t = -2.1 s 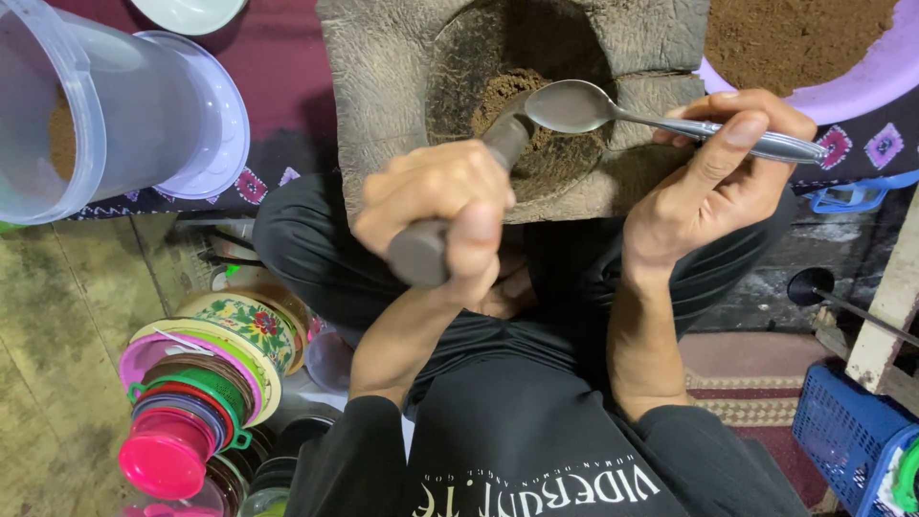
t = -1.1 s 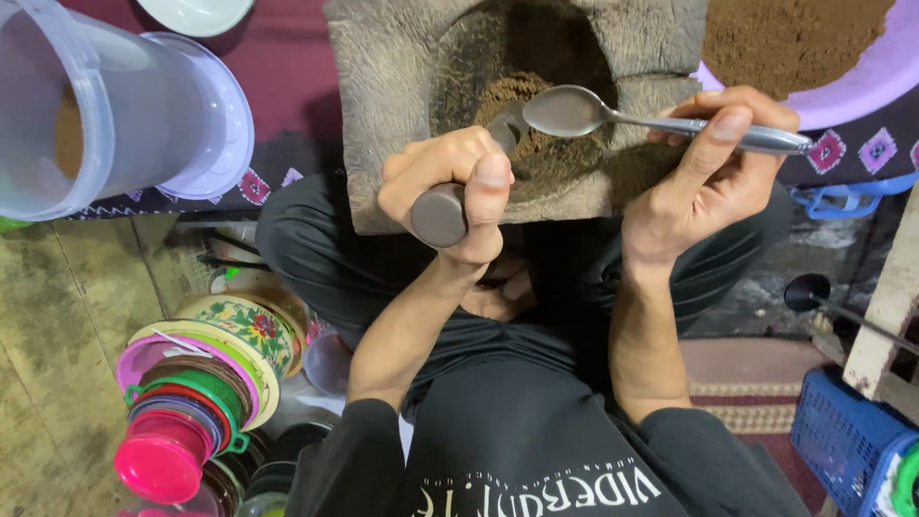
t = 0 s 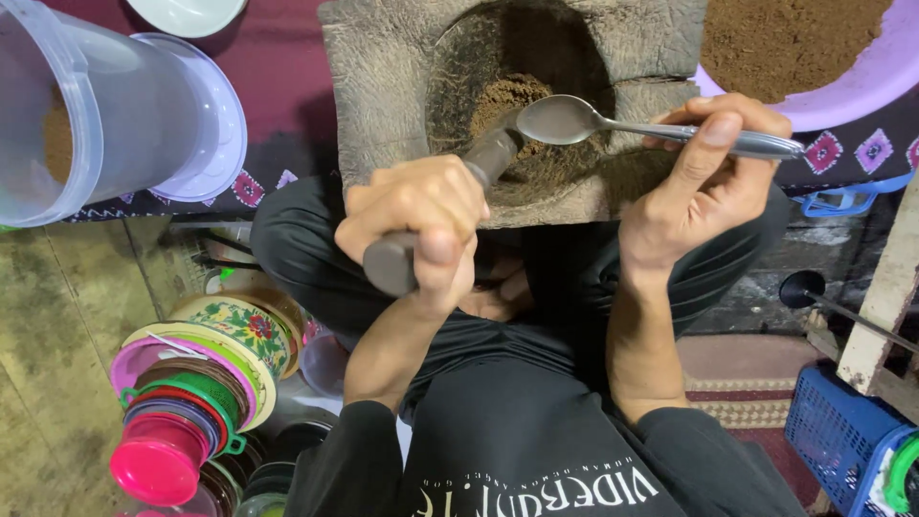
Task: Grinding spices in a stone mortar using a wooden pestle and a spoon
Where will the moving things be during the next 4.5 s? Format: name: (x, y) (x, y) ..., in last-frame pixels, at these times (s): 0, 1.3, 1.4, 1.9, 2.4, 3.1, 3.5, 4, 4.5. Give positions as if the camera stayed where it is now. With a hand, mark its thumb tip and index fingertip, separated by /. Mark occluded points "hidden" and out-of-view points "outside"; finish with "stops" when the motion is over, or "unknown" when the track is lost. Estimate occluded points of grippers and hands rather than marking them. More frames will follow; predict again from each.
dark grey pestle: (462, 184) (477, 159) (471, 170) (486, 165) (479, 159) (478, 160) (477, 166) (465, 155) (477, 165)
left hand: (454, 222)/(450, 251) (490, 184)/(463, 237) (487, 224)/(470, 253) (503, 164)/(473, 217) (499, 166)/(473, 216) (488, 170)/(475, 213) (476, 167)/(461, 211) (470, 159)/(439, 212) (491, 169)/(470, 214)

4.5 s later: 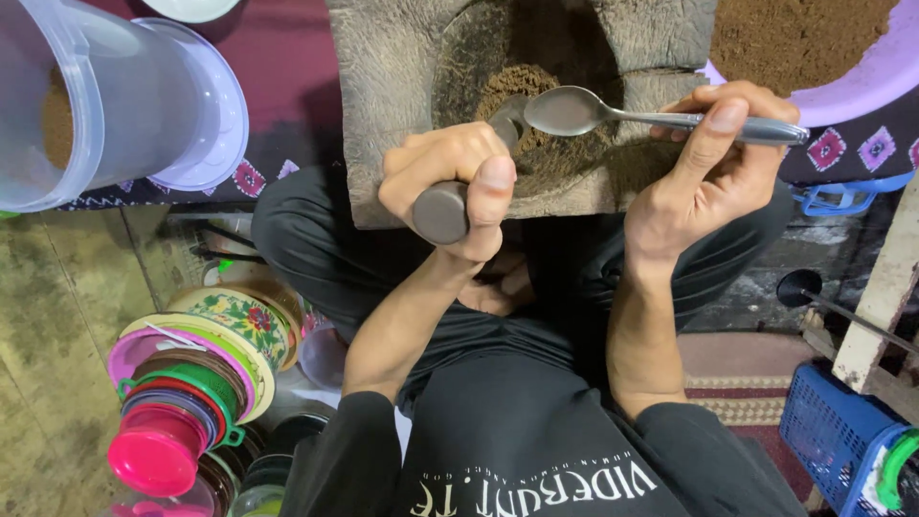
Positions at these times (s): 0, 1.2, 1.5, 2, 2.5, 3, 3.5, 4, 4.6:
dark grey pestle: (488, 149) (363, 158) (331, 153) (319, 150) (319, 155) stops
metal spoon: (663, 119) (603, 115) (547, 114) (605, 118) (575, 140) (580, 145) (546, 144) (558, 147) (560, 144)
left hand: (503, 153)/(479, 201) (145, 153)/(244, 186) (111, 151)/(194, 184) (135, 147)/(198, 185) (138, 152)/(199, 186) (139, 156)/(197, 187) stops
right hand: (741, 109)/(702, 109) (601, 82)/(600, 69) (550, 97)/(549, 91) (667, 123)/(659, 93) (605, 133)/(597, 110) (635, 149)/(625, 123) (566, 144)/(554, 115) (597, 135)/(585, 114) (609, 119)/(599, 100)

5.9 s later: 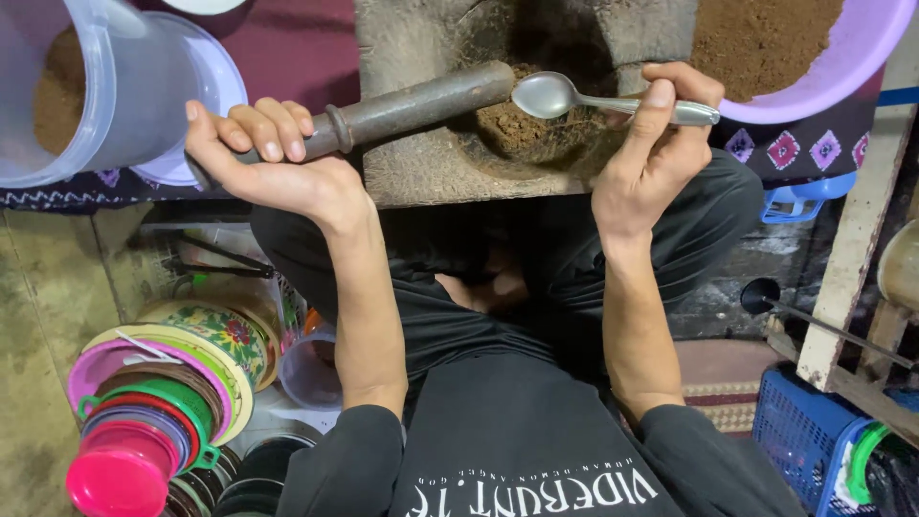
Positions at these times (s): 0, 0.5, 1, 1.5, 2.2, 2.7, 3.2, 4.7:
metal spoon: (613, 103) (616, 101) (615, 101) (595, 109) (603, 109) stops
right hand: (669, 89)/(649, 77) (677, 97)/(657, 80) (668, 93)/(646, 86) (644, 91)/(621, 83) (657, 93)/(637, 81) (669, 99)/(645, 85) (660, 103)/(638, 88) (668, 102)/(643, 89)

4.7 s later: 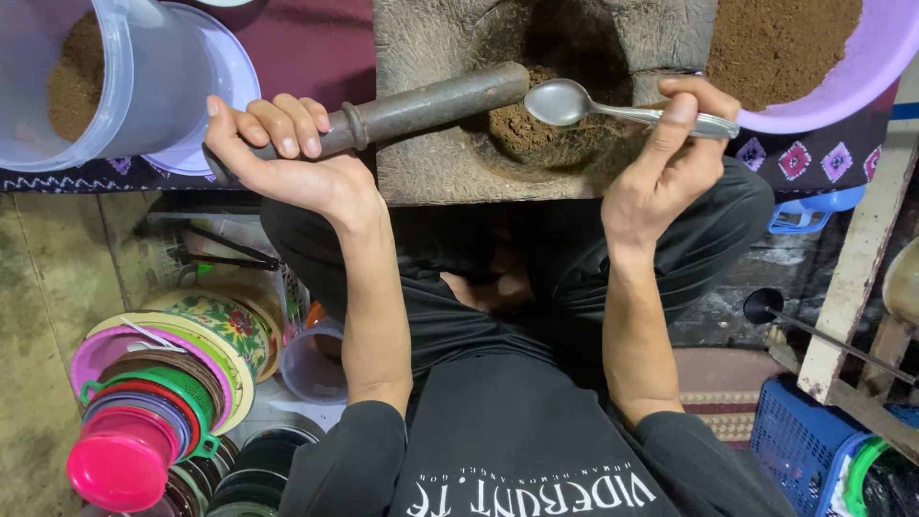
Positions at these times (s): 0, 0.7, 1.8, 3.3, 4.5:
metal spoon: (629, 113) (625, 106) (587, 93) (546, 108) (561, 114)
left hand: (212, 109)/(261, 143) (213, 109)/(262, 142) (221, 103)/(262, 140) (226, 125)/(277, 153) (221, 123)/(276, 154)
right hand: (689, 106)/(663, 92) (678, 102)/(652, 99) (594, 60)/(590, 49) (547, 112)/(542, 96) (568, 125)/(567, 110)

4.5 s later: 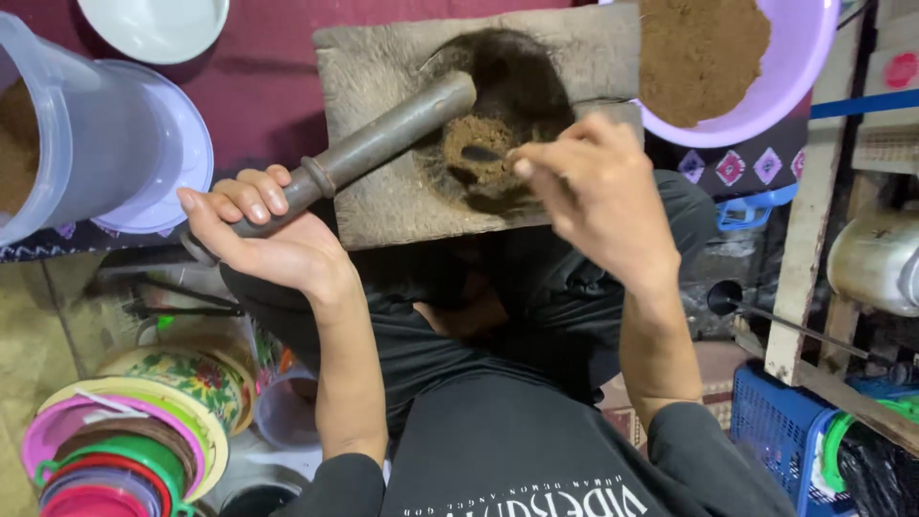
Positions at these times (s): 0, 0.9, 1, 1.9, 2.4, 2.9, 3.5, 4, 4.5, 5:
metal spoon: (514, 159) (510, 178) (521, 161) (497, 127) (509, 133) (506, 133) (503, 141) (495, 157) (498, 144) (514, 150)
right hand: (521, 169)/(519, 156) (514, 178)/(507, 176) (533, 165)/(526, 161) (503, 139)/(496, 136) (519, 138)/(511, 132) (512, 132)/(501, 131) (514, 137)/(507, 136) (500, 154)/(497, 154) (502, 151)/(499, 150) (522, 152)/(519, 149)

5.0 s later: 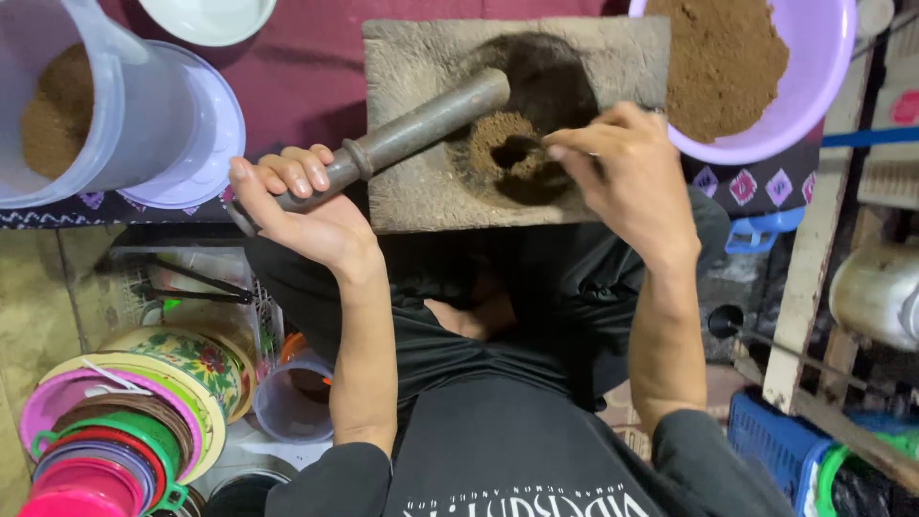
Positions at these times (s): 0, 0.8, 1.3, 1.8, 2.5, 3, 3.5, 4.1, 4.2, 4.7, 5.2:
dark grey pestle: (373, 151) (379, 152) (379, 151) (386, 147) (392, 147) (440, 141) (603, 131) (603, 128) (593, 132) (609, 145) (580, 164)
metal spoon: (549, 146) (575, 134) (555, 161) (558, 166) (550, 167) (723, 94) (719, 117) (710, 121) (711, 122) (708, 131) (708, 135)
left hand: (232, 167)/(279, 198) (238, 172)/(283, 197) (240, 171)/(287, 195) (245, 166)/(290, 191) (253, 167)/(297, 192) (301, 116)/(348, 167) (607, 125)/(585, 170) (603, 131)/(579, 166) (603, 133)/(582, 168) (604, 144)/(581, 180) (576, 158)/(561, 195)
right hand: (556, 149)/(553, 146) (573, 141)/(569, 123) (559, 157)/(560, 149) (552, 163)/(555, 163) (549, 164)/(562, 170) (789, 129)/(739, 107) (782, 154)/(737, 132) (769, 155)/(723, 135) (768, 154)/(721, 134) (767, 165)/(719, 143) (764, 165)/(715, 143)

